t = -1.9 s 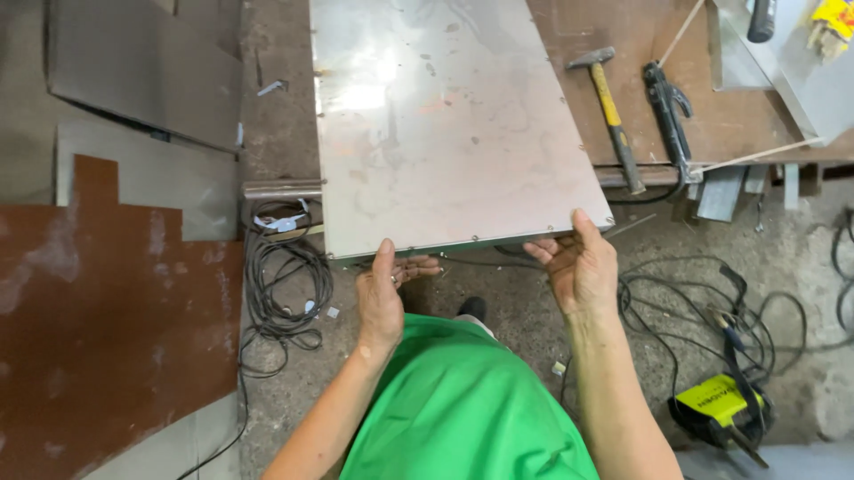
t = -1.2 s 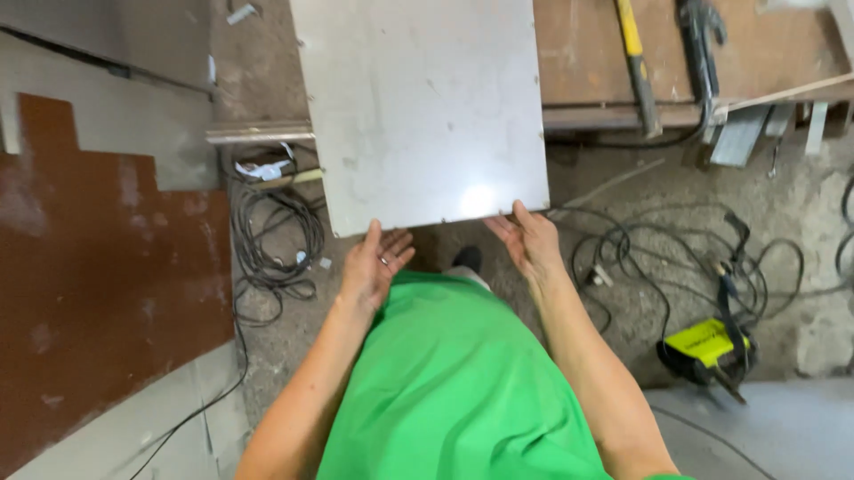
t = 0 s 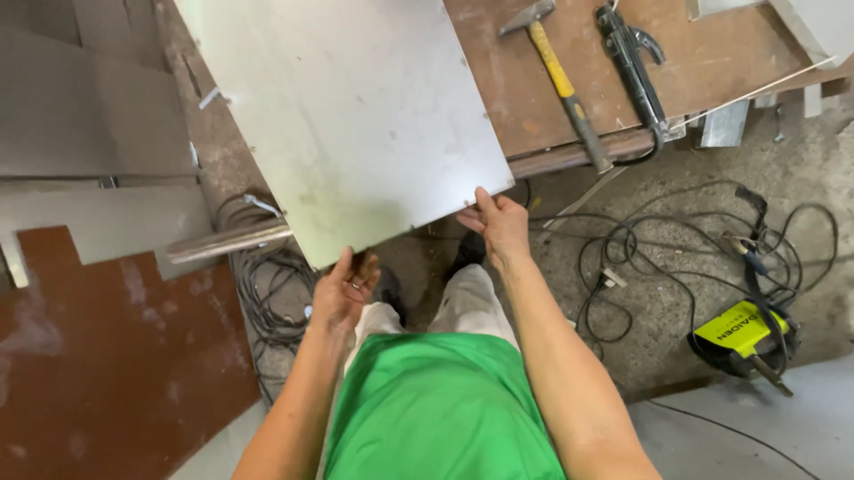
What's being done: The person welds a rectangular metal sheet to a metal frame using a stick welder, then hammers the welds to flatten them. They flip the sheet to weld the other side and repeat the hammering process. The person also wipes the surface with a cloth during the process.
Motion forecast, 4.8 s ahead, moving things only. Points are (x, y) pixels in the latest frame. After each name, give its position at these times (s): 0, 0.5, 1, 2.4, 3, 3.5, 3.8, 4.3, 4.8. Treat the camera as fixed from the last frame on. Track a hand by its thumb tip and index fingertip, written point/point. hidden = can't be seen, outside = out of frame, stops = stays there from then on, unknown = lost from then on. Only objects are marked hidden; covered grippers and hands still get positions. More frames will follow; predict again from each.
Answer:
rectangular steel sheet on frame: (336, 91) (364, 110) (353, 60) stops
yellow-handled hammer: (564, 88) (564, 88) (564, 88) (394, 170) (394, 181) stops
black electrode holder with welding rod: (631, 64) (631, 64) (629, 68) (460, 358) (453, 338) stops
left hand: (344, 258)/(355, 254) (327, 235)/(337, 233) (345, 227)/(353, 245) (445, 172)/(428, 164) (452, 187)/(432, 173) stops
right hand: (481, 192)/(472, 200) (500, 189)/(497, 194) (625, 105)/(656, 82) (444, 367)/(483, 354) (436, 351)/(477, 329) stops

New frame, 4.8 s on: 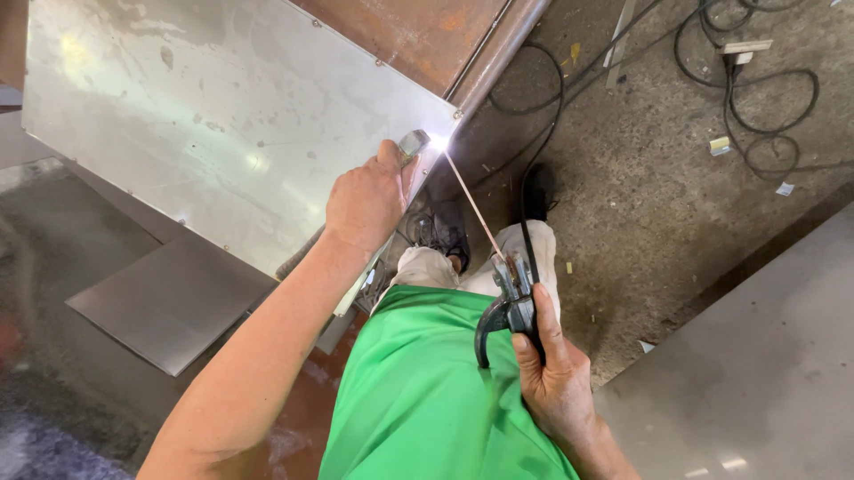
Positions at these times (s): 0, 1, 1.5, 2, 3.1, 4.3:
yellow-handled hammer: (362, 200) (354, 217) (339, 254) (339, 255) (333, 260) (315, 285)
black electrode holder with welding rod: (522, 315) (508, 359) (490, 365) (492, 358) (534, 379) (439, 398)
left hand: (415, 165)/(386, 167) (401, 183)/(375, 187) (387, 224)/(361, 226) (386, 225)/(362, 227) (377, 228)/(354, 233) (362, 265)/(337, 263)
right hand: (516, 338)/(543, 288) (503, 381)/(528, 335) (486, 384)/(508, 338) (489, 379)/(511, 332) (523, 397)/(558, 343) (433, 411)/(455, 375)

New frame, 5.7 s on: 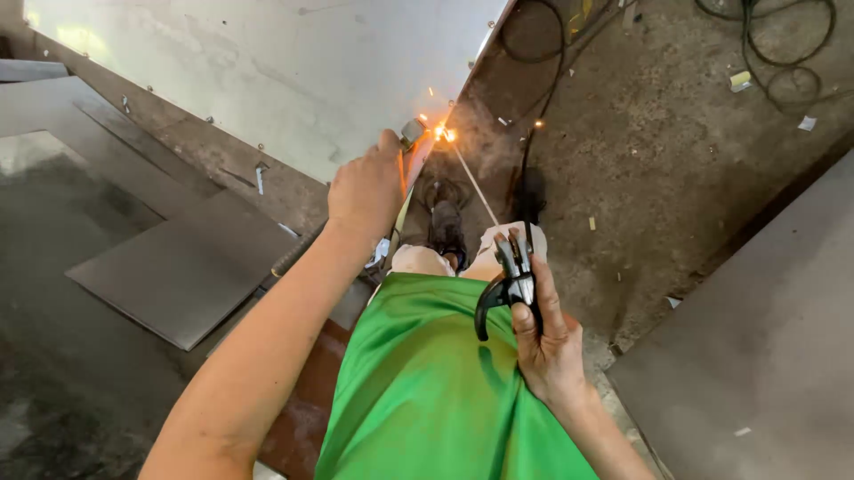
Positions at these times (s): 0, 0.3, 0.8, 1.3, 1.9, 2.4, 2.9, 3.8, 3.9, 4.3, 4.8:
yellow-handled hammer: (358, 192) (354, 193) (342, 252) (339, 250) (339, 251) (339, 252) (358, 249) (487, 131) (507, 120) (593, 106) outside
black electrode holder with welding rod: (522, 289) (517, 310) (497, 338) (493, 332) (492, 331) (508, 334) (607, 284) outside outside outside outside
left hand: (418, 154)/(385, 158) (409, 151)/(380, 159) (387, 215)/(364, 217) (389, 214)/(364, 213) (384, 216)/(366, 213) (389, 216)/(364, 217) (395, 209)/(372, 218) (502, 87)/(484, 99) (522, 68)/(503, 85) (567, 56)/(557, 79) outside
right hand: (516, 308)/(536, 262) (514, 327)/(534, 281) (494, 353)/(512, 307) (491, 347)/(507, 302) (491, 345)/(506, 300) (506, 349)/(524, 304) (602, 305)/(622, 252) outside outside outside outside

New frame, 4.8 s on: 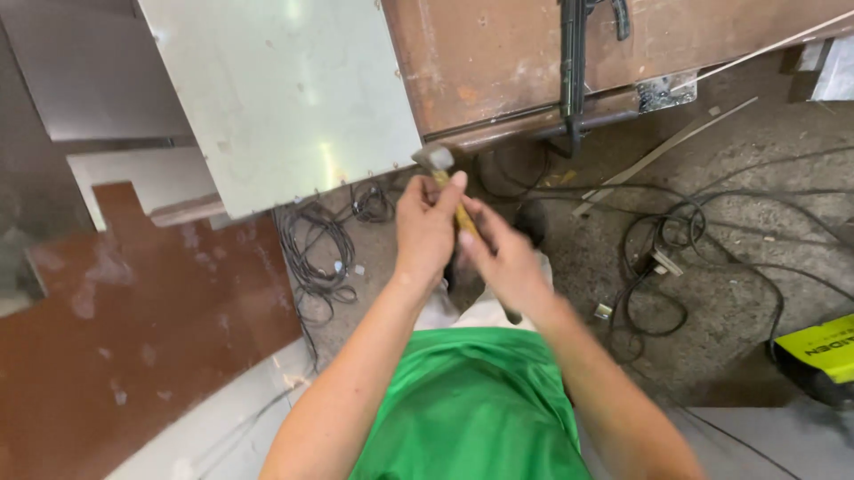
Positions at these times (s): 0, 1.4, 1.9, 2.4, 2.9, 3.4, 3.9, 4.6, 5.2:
yellow-handled hammer: (466, 224) (466, 318) (434, 304) (410, 320) (399, 392) (371, 397) (359, 301) (352, 237) (355, 235)
blue cloth: hidden hidden hidden outside (342, 173) (217, 202) (328, 142) (360, 115) (356, 110)
left hand: (459, 181)/(451, 194) (314, 121)/(308, 117) unknown
right hand: (469, 231)/(479, 198) (450, 319)/(465, 321) (429, 304)/(441, 312) (406, 313)/(419, 321) (390, 382)/(399, 388) (360, 388)/(368, 394) (369, 290)/(359, 287) (378, 240)/(355, 237) (378, 236)/(352, 231)

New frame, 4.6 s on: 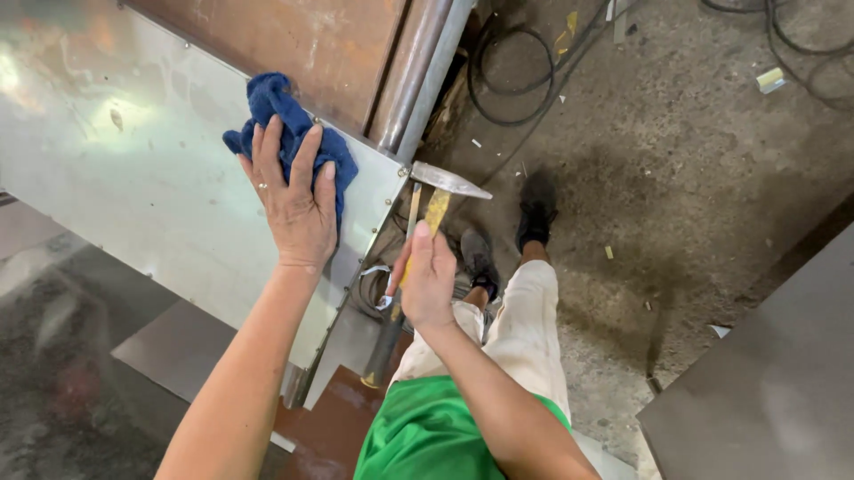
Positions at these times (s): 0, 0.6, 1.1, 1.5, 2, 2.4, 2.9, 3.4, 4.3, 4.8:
yellow-handled hammer: (415, 260) (415, 255) (526, 185) (509, 191) (488, 243) (427, 264) (411, 275) (408, 72) outside outside
black electrode holder with welding rod: hidden hidden hidden hidden hidden hidden hidden hidden outside (667, 43)
blue cloth: (291, 140) (285, 143) (285, 139) (289, 143) (289, 144) (286, 142) (289, 148) (276, 143) (271, 163) (271, 171)
left hand: (329, 167)/(318, 132) (325, 167)/(311, 131) (330, 167)/(314, 132) (335, 168)/(318, 136) (333, 170)/(315, 136) (330, 172)/(313, 138) (331, 171)/(312, 138) (319, 172)/(291, 137) (304, 172)/(251, 146) (781, 210)/(780, 209)
right hand: (435, 233)/(414, 255) (431, 231)/(407, 253) (500, 158)/(501, 199) (473, 162)/(499, 186) (488, 210)/(469, 242) (440, 232)/(417, 258) (430, 229)/(410, 260) (375, 60)/(378, 20) outside (685, 78)/(662, 50)

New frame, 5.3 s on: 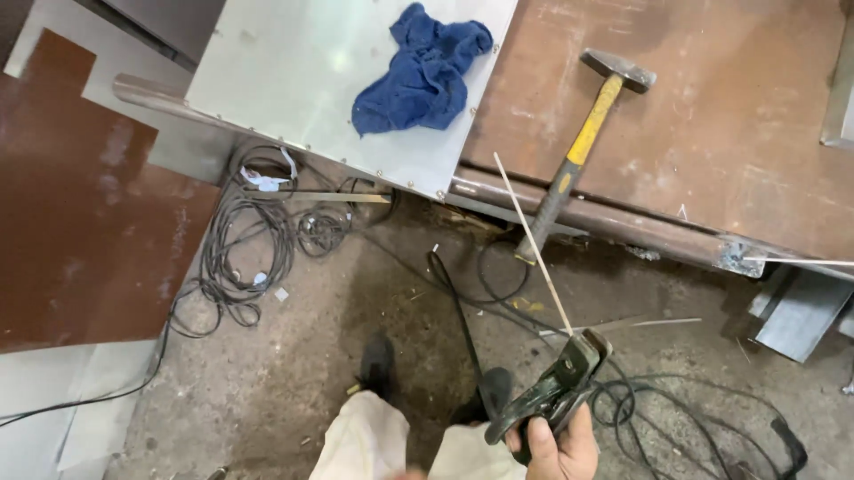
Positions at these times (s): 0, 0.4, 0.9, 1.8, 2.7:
black electrode holder with welding rod: (554, 397) (551, 391) (512, 403) (448, 411) (408, 396)
left hand: (437, 450)/(437, 438) (373, 153)/(411, 169) (423, 238)/(431, 238) (412, 428)/(405, 426) (395, 402)/(385, 400)
right hand: (537, 418)/(552, 381) (537, 407)/(551, 365) (499, 419)/(508, 382) (426, 434)/(450, 390) (386, 412)/(400, 393)

